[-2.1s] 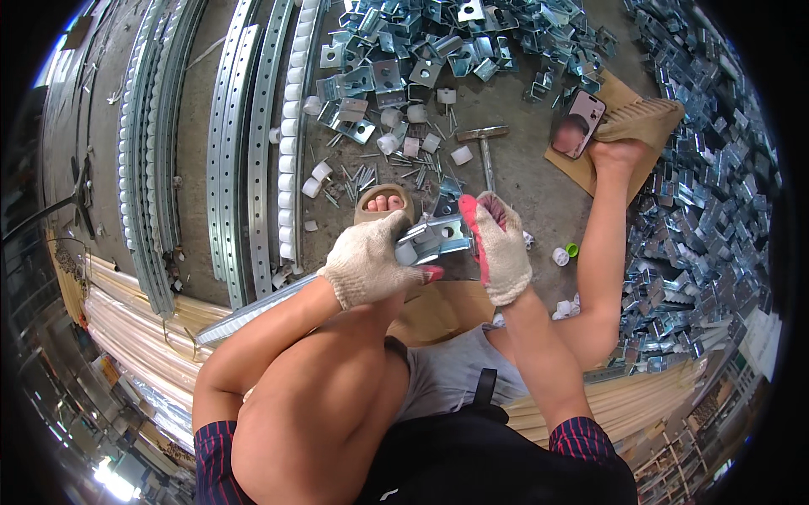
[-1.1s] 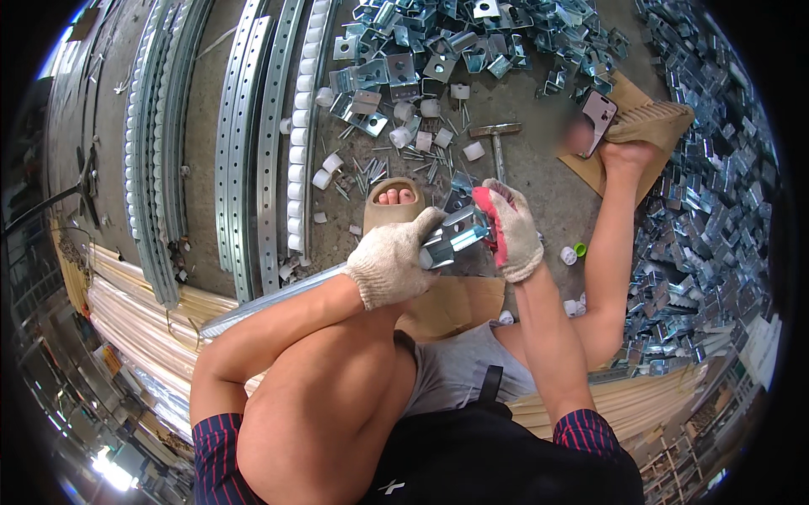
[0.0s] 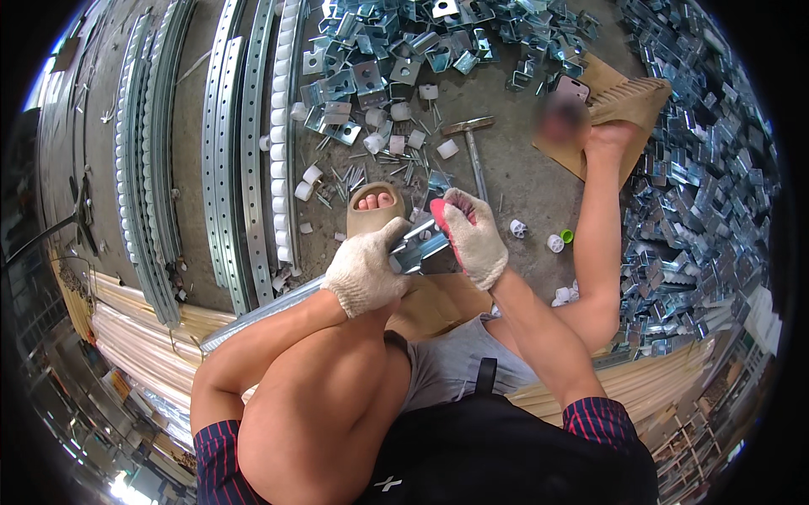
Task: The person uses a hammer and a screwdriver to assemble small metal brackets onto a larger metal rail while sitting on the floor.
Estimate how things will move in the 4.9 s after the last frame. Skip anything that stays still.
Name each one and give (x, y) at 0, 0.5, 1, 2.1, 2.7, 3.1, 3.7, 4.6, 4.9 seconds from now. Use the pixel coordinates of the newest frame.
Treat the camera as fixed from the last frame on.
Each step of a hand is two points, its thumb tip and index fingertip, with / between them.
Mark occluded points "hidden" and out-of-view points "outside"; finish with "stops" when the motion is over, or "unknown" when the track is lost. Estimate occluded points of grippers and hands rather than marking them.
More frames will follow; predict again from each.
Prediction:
metal rail with white rollers: (278, 306) (298, 296) (301, 285) (284, 295) (288, 294) (276, 290) (270, 285) (267, 285) (261, 289)
small metal bracket: (425, 241) (413, 246) (415, 229) (418, 219) (422, 219) (410, 197) (393, 180) (382, 187) (375, 188)
metal hammer: (475, 159) (475, 159) (475, 159) (475, 159) (475, 159) (475, 162) (522, 173) (449, 202) (440, 204)
left hand: (409, 273)/(406, 238) (406, 267)/(403, 238) (412, 257)/(402, 221) (409, 237)/(401, 206) (412, 242)/(400, 214) (403, 235)/(389, 193) (388, 212)/(370, 182) (390, 216)/(361, 166) (389, 218)/(358, 168)
right hand: (438, 202)/(438, 220) (423, 207)/(428, 225) (424, 197)/(427, 209) (422, 191)/(432, 201) (434, 190)/(439, 197) (476, 201)/(495, 189) (525, 220)/(521, 189) (484, 239)/(475, 204) (477, 248)/(465, 205)

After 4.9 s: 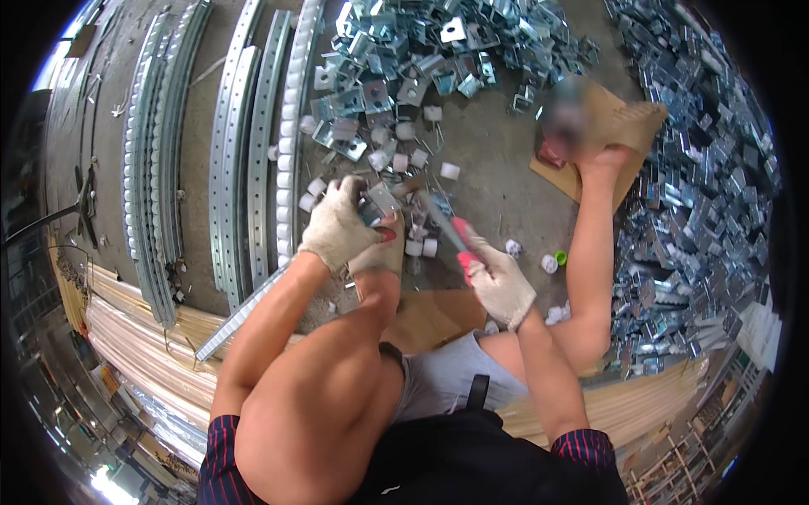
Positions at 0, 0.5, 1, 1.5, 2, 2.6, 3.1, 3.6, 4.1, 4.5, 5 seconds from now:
metal rail with white rollers: (263, 292) (268, 290) (278, 283) (314, 257) (295, 276) (221, 283) (197, 162) (339, 278) (319, 292) (402, 212) (329, 269)
small metal bracket: (380, 202) (388, 204) (382, 204) (383, 204) (368, 209) (344, 241) (227, 392) (225, 386) (223, 381) (221, 377) hidden
small metal bracket: hidden hidden hidden hidden hidden hidden hidden hidden (461, 95) (471, 142) (471, 142)
metal hammer: (441, 221) (492, 204) (495, 203) (487, 206) stops
yellow-handled screwdriver: (469, 247) (469, 247) (469, 247) (469, 247) (469, 247) (469, 247) (469, 247) (469, 247) (469, 247) (469, 247) (482, 271)
left hand: (392, 232)/(365, 182) (394, 238)/(368, 193) (389, 228)/(362, 194) (310, 274)/(295, 247) (295, 294)/(285, 281) (102, 270)/(111, 262) (214, 255)/(202, 229) (303, 333)/(295, 306) (387, 239)/(377, 208) (415, 228)/(389, 201) (421, 224)/(388, 200)
right hand: (474, 264)/(465, 223) (476, 266)/(468, 228) (498, 248)/(507, 214) (419, 199)/(437, 169) (368, 217)/(374, 196) (349, 261)/(351, 238) (425, 216)/(423, 206) (456, 114)/(460, 87) (466, 86)/(466, 72) (467, 209)/(479, 193) (493, 291)/(485, 255)

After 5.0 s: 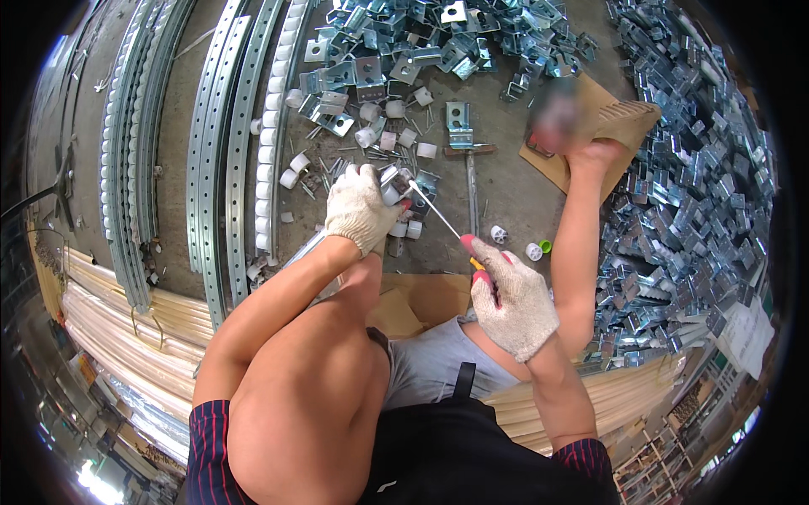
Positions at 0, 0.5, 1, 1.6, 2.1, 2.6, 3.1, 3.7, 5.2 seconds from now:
metal rail with white rollers: (307, 250) (306, 254) (305, 243) (305, 245) (305, 243) (303, 240) (389, 188) (386, 203) (406, 229)
small metal bracket: (460, 125) (460, 125) (460, 125) (460, 125) (460, 125) (460, 125) (460, 125) (462, 140) (441, 202)
yellow-handled screwdriver: (470, 254) (435, 218) (412, 240) (442, 254) (428, 255) (435, 238) (458, 249) stops
left hand: (404, 205)/(371, 179) (402, 206)/(374, 177) (389, 196)/(380, 173) (394, 195)/(375, 172) (393, 192)/(374, 173) (394, 196)/(373, 168) (402, 211)/(383, 182) (402, 220)/(383, 195) (418, 245)/(407, 207)
right hand: (482, 276)/(474, 238) (458, 252)/(457, 232) (411, 262)/(422, 225) (446, 258)/(437, 243) (435, 260)/(420, 247) (435, 251)/(439, 231) (463, 172)/(474, 168) (466, 161)/(466, 160) (451, 169)/(447, 170)

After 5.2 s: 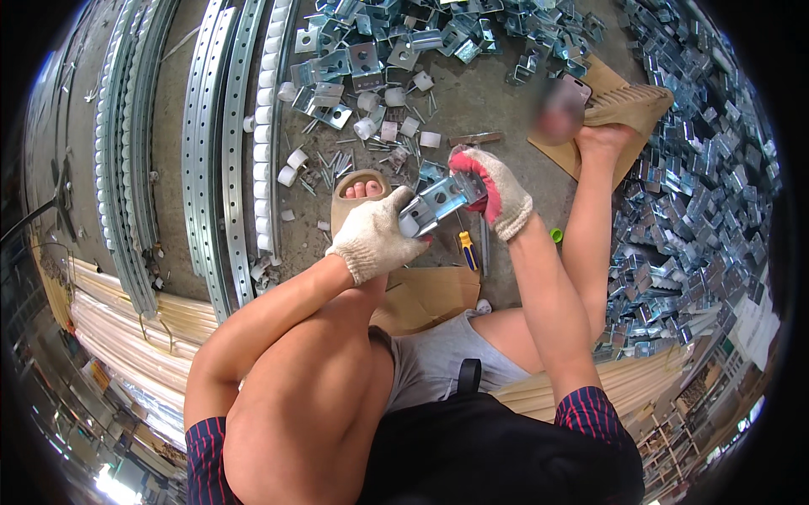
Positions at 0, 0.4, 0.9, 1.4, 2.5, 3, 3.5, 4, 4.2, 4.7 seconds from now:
metal rail with white rollers: (411, 223) (413, 228) (412, 228) (413, 223) (399, 226) (404, 232) (398, 238) stops
small metal bracket: (446, 196) (448, 201) (443, 203) (443, 186) (453, 205) (443, 203) (433, 220) (433, 223) (432, 224) (428, 229)
left hand: (424, 240)/(411, 201) (425, 243)/(418, 195) (417, 234)/(416, 195) (413, 233)/(411, 191) (400, 245)/(390, 210) (404, 251)/(392, 214) (407, 255)/(397, 220) (404, 255)/(400, 222) (406, 255)/(408, 213) (404, 252)/(401, 208)
right hand: (455, 160)/(451, 161) (450, 163)/(448, 165) (453, 169)/(446, 168) (451, 151)/(442, 147) (475, 171)/(461, 166) (449, 174)/(455, 175) (447, 186)/(444, 191) (448, 188)/(448, 193) (446, 189)/(445, 190) (425, 191)/(425, 193)

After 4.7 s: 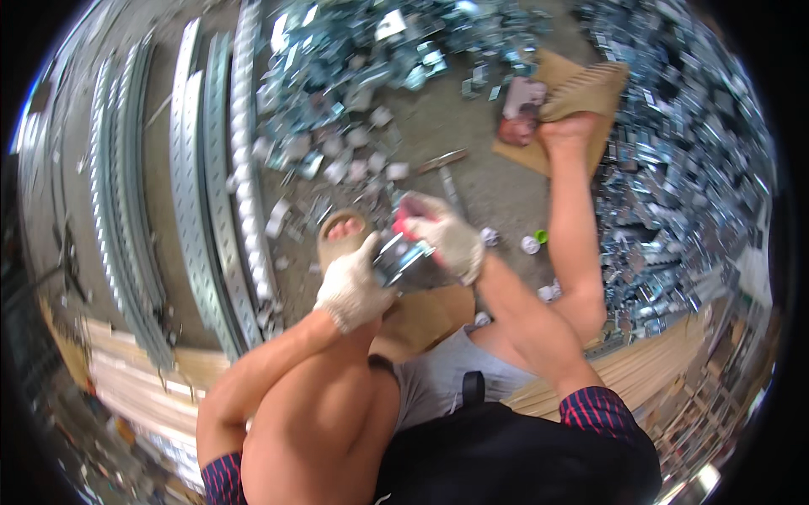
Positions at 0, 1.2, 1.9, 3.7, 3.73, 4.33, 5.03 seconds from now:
metal rail with white rollers: (383, 271) (344, 239) (344, 240) (266, 340) (268, 338) (299, 294) (554, 7)
small metal bracket: hidden hidden hidden (223, 410) (222, 410) (27, 266) hidden
small metal bracket: (404, 256) (368, 209) (364, 216) (356, 237) (358, 237) (332, 238) (536, 337)
metal hammer: hidden (429, 218) (506, 187) (450, 199) (451, 198) (447, 213) (447, 213)
left hand: (390, 281)/(380, 241) (368, 248)/(345, 218) (376, 256)/(339, 206) (365, 255)/(344, 226) (363, 257)/(342, 228) (299, 319)/(282, 293) (379, 320)/(414, 318)
right hand: (396, 222)/(397, 224) (464, 242)/(450, 209) (466, 249)/(459, 212) (457, 237)/(467, 214) (456, 236)/(467, 213) (320, 263)/(313, 245) (511, 337)/(522, 301)

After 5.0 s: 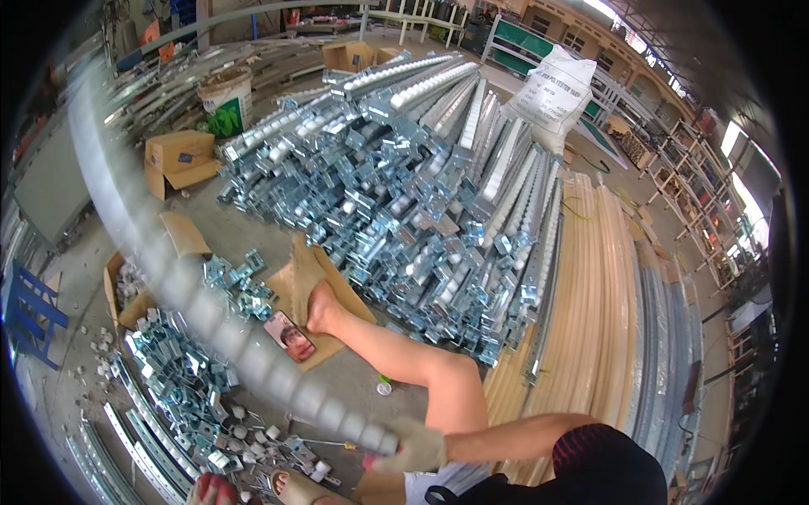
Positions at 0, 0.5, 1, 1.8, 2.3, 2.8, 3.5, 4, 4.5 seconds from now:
metal rail with white rollers: (202, 316) (516, 137) (492, 149) hidden hidden hidden hidden hidden hidden
small metal bracket: (86, 73) (510, 44) hidden hidden hidden hidden hidden hidden hidden
small metal bracket: (394, 446) (504, 243) (489, 208) hidden hidden hidden hidden hidden hidden
left hand: (251, 504)/(235, 493) outside outside (243, 500)/(210, 500) outside unknown
right hand: (369, 464)/(362, 440) (508, 178)/(494, 188) (479, 159)/(499, 157) (501, 146)/(505, 149) (505, 144)/(509, 148) (530, 172)/(523, 179) (515, 221)/(518, 207) (501, 248)/(521, 227) (343, 320)/(340, 297)

